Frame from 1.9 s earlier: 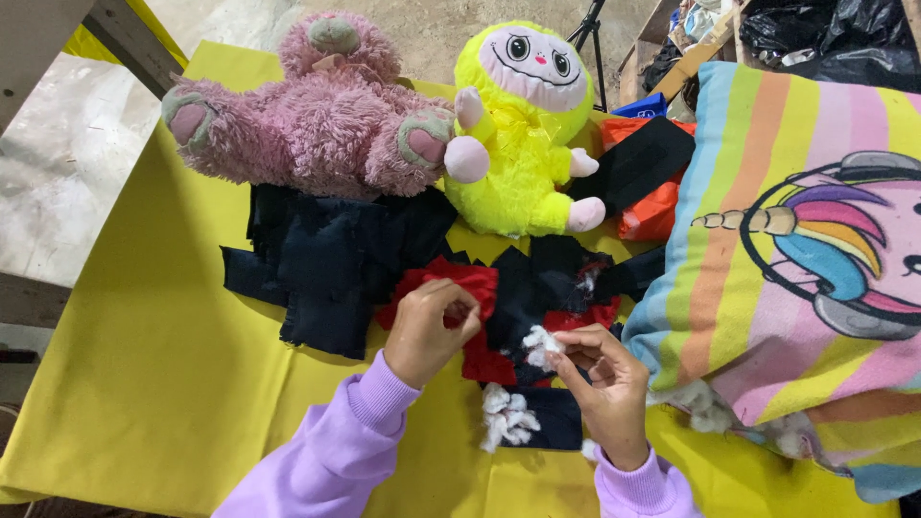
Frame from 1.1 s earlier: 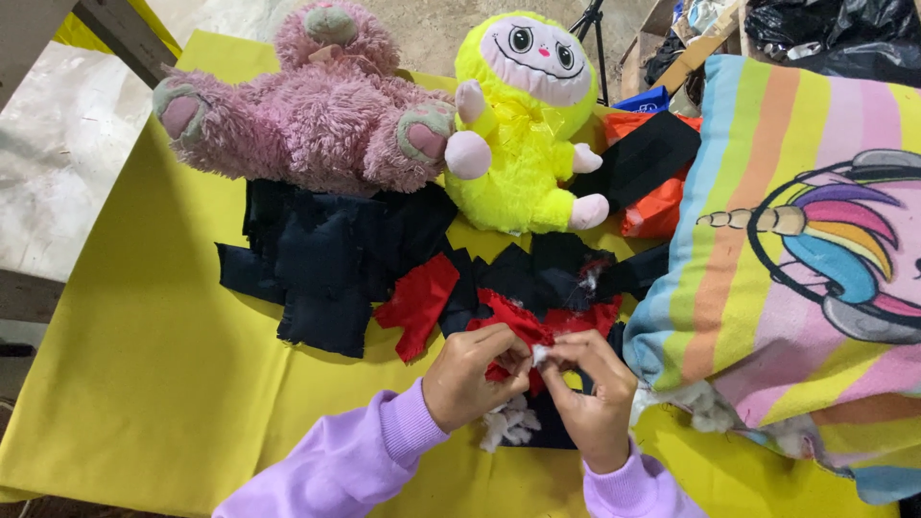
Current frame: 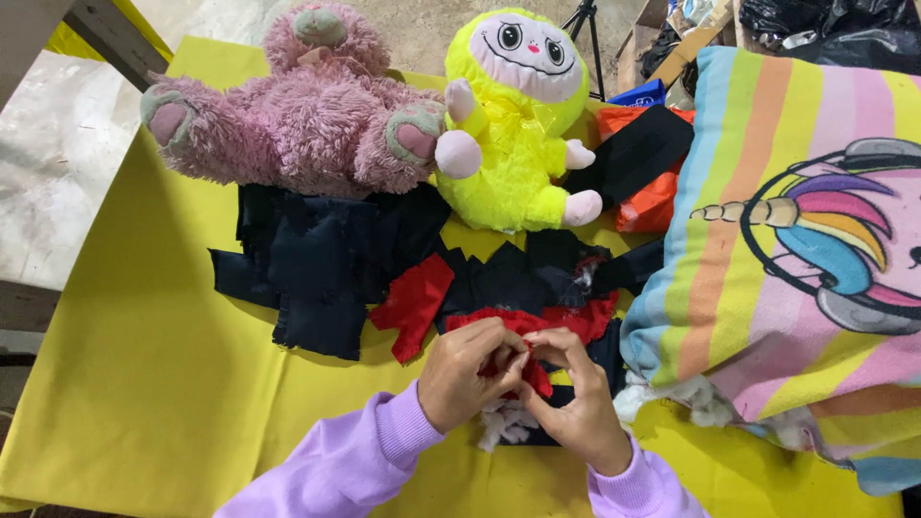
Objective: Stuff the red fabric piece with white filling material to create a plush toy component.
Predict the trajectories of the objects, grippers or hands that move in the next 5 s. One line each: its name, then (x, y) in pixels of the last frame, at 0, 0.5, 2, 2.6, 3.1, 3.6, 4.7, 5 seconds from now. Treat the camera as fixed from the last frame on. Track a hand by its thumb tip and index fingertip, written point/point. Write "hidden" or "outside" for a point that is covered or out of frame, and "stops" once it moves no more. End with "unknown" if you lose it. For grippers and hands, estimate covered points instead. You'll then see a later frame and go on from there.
red fabric pouch: (515, 334) (517, 354) (524, 320) (538, 324) (543, 334) (542, 346) (530, 336) (530, 337)
left hand: (528, 353)/(519, 351) (522, 342)/(504, 350) (508, 323)/(509, 313) (514, 339)/(499, 362) (528, 367)/(501, 382) (505, 324)/(503, 305) (504, 321)/(499, 326) (507, 324)/(505, 324)
right hand: (516, 381)/(530, 342) (525, 364)/(542, 354) (512, 374)/(515, 349) (498, 392)/(512, 334) (517, 391)/(518, 349) (495, 392)/(515, 346) (492, 388)/(511, 344) (490, 403)/(504, 353)

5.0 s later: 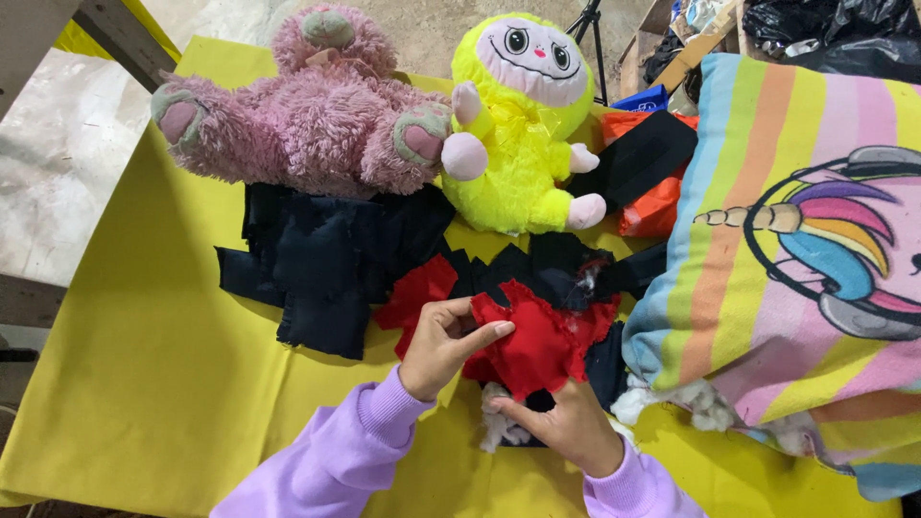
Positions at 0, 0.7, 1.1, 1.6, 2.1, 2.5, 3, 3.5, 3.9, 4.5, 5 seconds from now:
left hand: (510, 326)/(508, 326) (511, 326)/(509, 329) (500, 313)/(484, 337) (505, 334)/(527, 327) (512, 327)/(513, 341) (502, 318)/(495, 326) (506, 321)/(504, 329) (513, 332)/(507, 343) stops
right hand: (492, 405)/(507, 355) (484, 406)/(507, 346) (516, 368)/(517, 348) (526, 376)/(521, 379) (520, 386)/(520, 415) (517, 386)/(524, 427) (531, 371)/(522, 384) (528, 391)/(529, 428) (525, 384)/(526, 415) (521, 390)/(524, 414) (521, 387)/(525, 427)

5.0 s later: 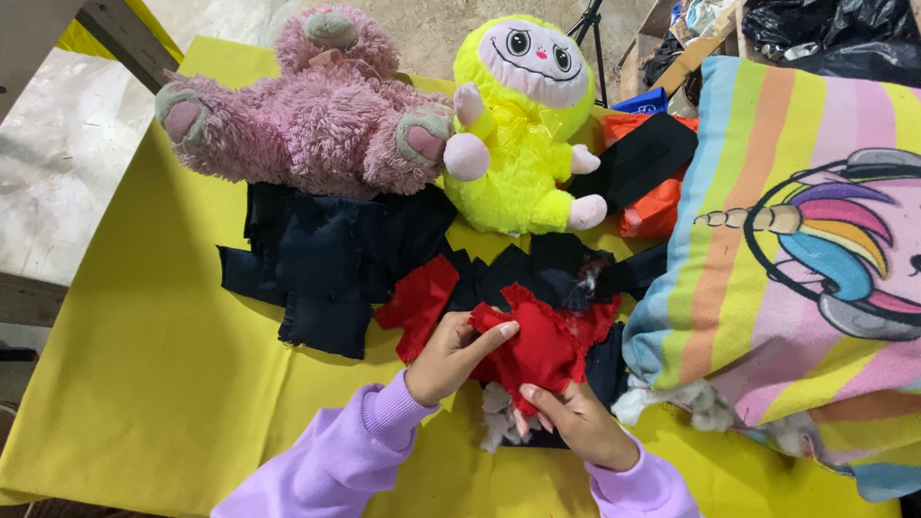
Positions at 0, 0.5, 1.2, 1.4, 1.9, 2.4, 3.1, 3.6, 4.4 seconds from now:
red fabric pouch: (534, 344) (533, 336) (483, 304) (480, 286) stops
white stuffing wad: (499, 411) (499, 411) (499, 411) (497, 412) (534, 360) (540, 362) (543, 361) (549, 368) (538, 368)
left hand: (514, 327)/(511, 348) (514, 327)/(499, 347) (478, 304)/(458, 286) (463, 302)/(448, 255) (530, 357)/(518, 354) (531, 363)/(523, 352) (526, 350)/(524, 351) (534, 363)/(530, 364) (523, 351)/(522, 354)
right hand: (521, 387)/(525, 427) (538, 374)/(535, 380) (530, 363)/(525, 359) (492, 404)/(485, 383) (546, 357)/(540, 354) (551, 359)/(551, 358) (553, 359)/(556, 355) (546, 359)/(551, 372) (549, 361)/(552, 367)

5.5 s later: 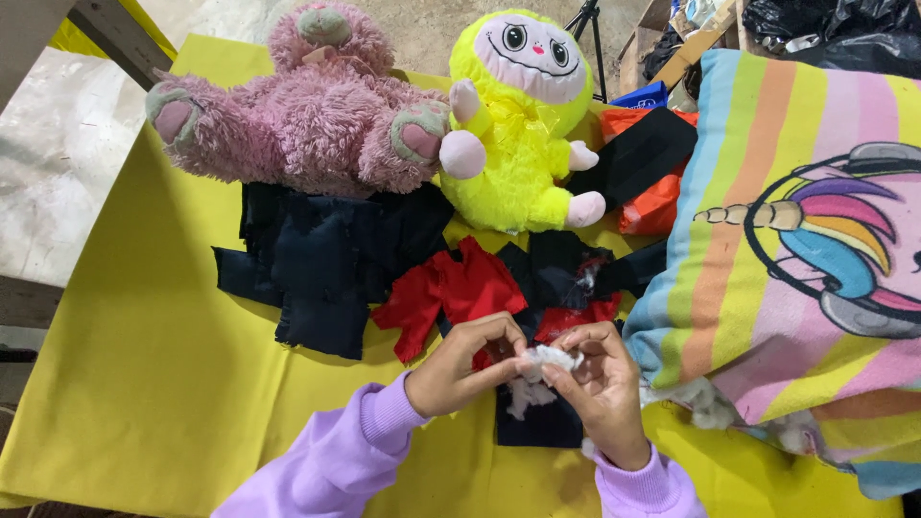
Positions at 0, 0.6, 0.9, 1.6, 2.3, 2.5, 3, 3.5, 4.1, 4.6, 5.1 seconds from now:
white stuffing wad: (548, 360) (533, 356) (534, 356) (535, 352) (537, 354) (539, 350) (543, 345) (543, 347) (537, 352) (544, 338) (557, 332)
left hand: (529, 361)/(524, 360) (528, 364)/(523, 347) (526, 356)/(520, 352) (519, 346)/(513, 349) (524, 347)/(519, 346) (538, 370)/(532, 360) (529, 359)/(516, 357) (532, 367)/(524, 356) (535, 368)/(522, 362) (533, 370)/(528, 340) (511, 342)/(503, 348)
right hand: (546, 366)/(568, 348) (546, 370)/(563, 355) (553, 363)/(580, 352) (552, 362)/(567, 348) (551, 358)/(563, 349) (549, 362)/(563, 361) (564, 358)/(581, 351) (554, 361)/(572, 344) (537, 374)/(566, 351) (563, 351)/(586, 344) (582, 346)/(603, 339)

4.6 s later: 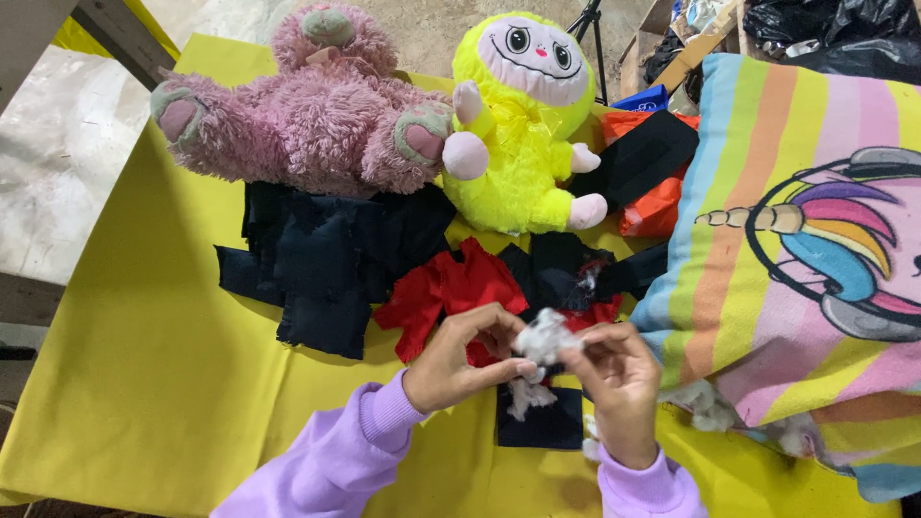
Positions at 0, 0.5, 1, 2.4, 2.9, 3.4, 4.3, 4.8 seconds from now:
white stuffing wad: (545, 338) (558, 333) (541, 347) (523, 372) (521, 370) (526, 368) (519, 371) (514, 367)
left hand: (534, 370)/(529, 340) (512, 342)/(505, 348) (530, 387)/(519, 341) (527, 359)/(518, 360) (529, 362)/(520, 361) (525, 353)/(520, 355) (527, 355)/(520, 357) (524, 348)/(520, 348)
right hand: (563, 352)/(587, 345) (583, 347)/(604, 340) (559, 359)/(586, 353) (543, 365)/(555, 353) (535, 374)/(556, 347) (550, 365)/(580, 339) (546, 367)/(575, 341) (535, 378)/(567, 332)

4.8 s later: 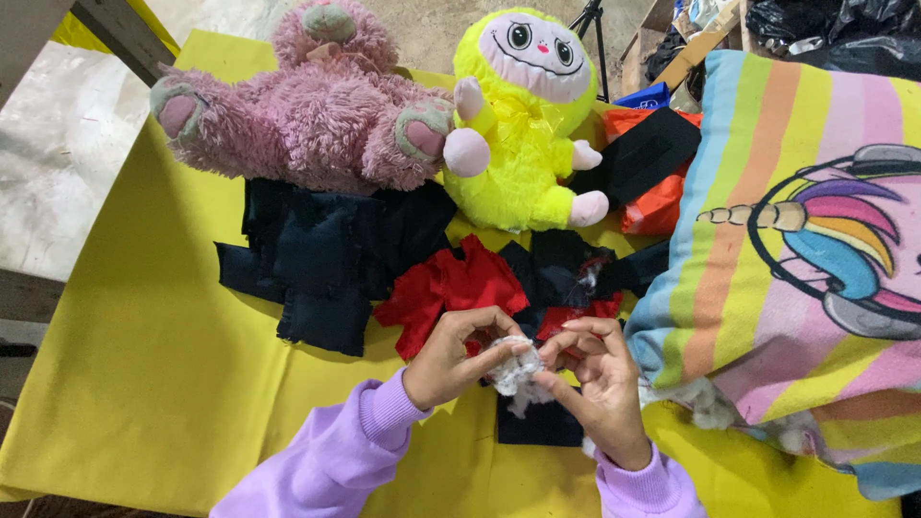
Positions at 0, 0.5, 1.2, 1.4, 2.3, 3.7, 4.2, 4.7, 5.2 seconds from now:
red fabric pouch: (479, 281) (479, 281) (479, 281) (479, 281) (479, 281) (482, 282) (519, 320) stops
white stuffing wad: (515, 366) (514, 367) (491, 336) (491, 328) (532, 366) (559, 340) (537, 356) stops
small white stuffing tuft: (527, 399) (527, 399) (528, 389) (542, 361) hidden hidden hidden hidden hidden
left hand: (525, 347)/(521, 347) (529, 350)/(525, 349) (500, 328)/(508, 326) (500, 316)/(499, 312) (532, 371)/(536, 313) (491, 310)/(482, 313) (530, 349)/(522, 346) stops
right hand: (536, 376)/(568, 331) (533, 374)/(563, 334) (531, 367)/(531, 373) (569, 344)/(567, 347) (527, 376)/(534, 350) (565, 344)/(584, 314) (540, 354)/(550, 352) stops

